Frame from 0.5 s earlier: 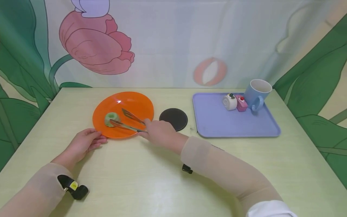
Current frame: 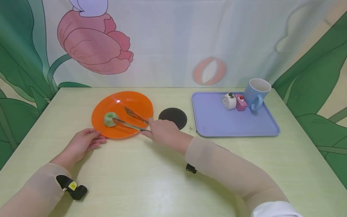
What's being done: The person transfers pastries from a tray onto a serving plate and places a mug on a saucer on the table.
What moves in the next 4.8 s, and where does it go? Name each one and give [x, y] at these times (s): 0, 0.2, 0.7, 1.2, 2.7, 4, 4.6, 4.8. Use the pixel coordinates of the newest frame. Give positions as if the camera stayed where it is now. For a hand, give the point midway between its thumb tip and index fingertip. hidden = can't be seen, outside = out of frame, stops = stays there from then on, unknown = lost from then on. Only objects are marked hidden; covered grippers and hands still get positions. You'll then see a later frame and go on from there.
metal tongs: [134, 121] [138, 120] [144, 119] [150, 119] [174, 117] [187, 114] [197, 112] [201, 112]
right hand: [149, 128] [152, 127] [158, 127] [163, 126] [183, 124] [196, 121] [204, 121] [208, 120]

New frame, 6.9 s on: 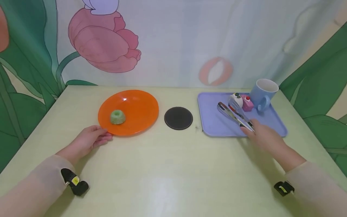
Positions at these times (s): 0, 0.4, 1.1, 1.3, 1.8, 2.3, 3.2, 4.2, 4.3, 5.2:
metal tongs: [236, 115] [242, 115] [248, 113] [249, 113] [249, 116] [247, 113] [243, 109] [242, 108] [242, 108] [239, 108]
right hand: [239, 123] [244, 122] [250, 120] [251, 121] [252, 123] [250, 120] [245, 115] [242, 114] [242, 115] [240, 117]

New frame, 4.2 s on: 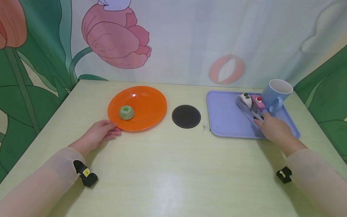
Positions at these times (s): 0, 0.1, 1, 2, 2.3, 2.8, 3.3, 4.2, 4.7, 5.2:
metal tongs: [252, 109] [252, 109] [249, 109] [238, 107] [234, 107] [228, 107] [222, 107] [210, 105] [203, 104] [199, 105]
white roll cake: [245, 101] [245, 101] [242, 100] [230, 99] [225, 99] [219, 98] [213, 99] [201, 97] [194, 96] [191, 97]
right hand: [252, 116] [251, 116] [250, 118] [241, 119] [237, 119] [233, 118] [228, 118] [217, 116] [212, 115] [208, 115]

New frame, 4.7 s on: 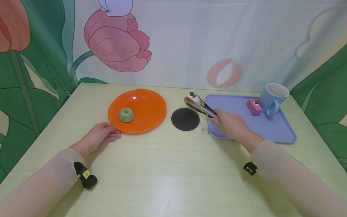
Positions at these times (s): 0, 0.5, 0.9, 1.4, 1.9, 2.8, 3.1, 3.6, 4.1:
metal tongs: [202, 107] [198, 107] [195, 107] [191, 106] [186, 106] [175, 107] [171, 108] [164, 108] [158, 107]
white roll cake: [193, 99] [190, 100] [186, 99] [182, 100] [177, 100] [166, 102] [162, 102] [155, 103] [149, 102]
right hand: [210, 117] [207, 117] [204, 117] [200, 117] [196, 116] [185, 116] [182, 116] [175, 116] [169, 113]

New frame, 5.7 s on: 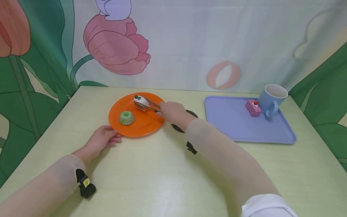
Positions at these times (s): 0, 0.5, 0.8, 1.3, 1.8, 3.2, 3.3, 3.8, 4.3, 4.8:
metal tongs: [150, 106] [148, 107] [150, 108] [155, 108] [157, 108] [158, 107] [159, 107] [164, 109] [174, 111] [181, 112]
right hand: [161, 113] [160, 113] [161, 113] [166, 115] [168, 115] [169, 112] [170, 113] [175, 116] [183, 116] [190, 118]

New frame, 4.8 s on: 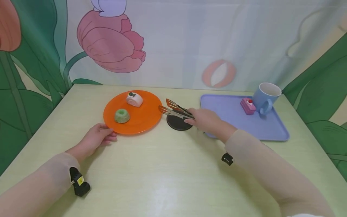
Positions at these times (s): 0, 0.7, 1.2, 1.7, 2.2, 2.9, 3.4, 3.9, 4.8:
metal tongs: [177, 110] [190, 113] [195, 116] [201, 116] [212, 118] [223, 117] [227, 116] [234, 118] [244, 119]
right hand: [186, 116] [198, 120] [203, 123] [208, 124] [218, 124] [227, 123] [230, 123] [235, 125] [243, 126]

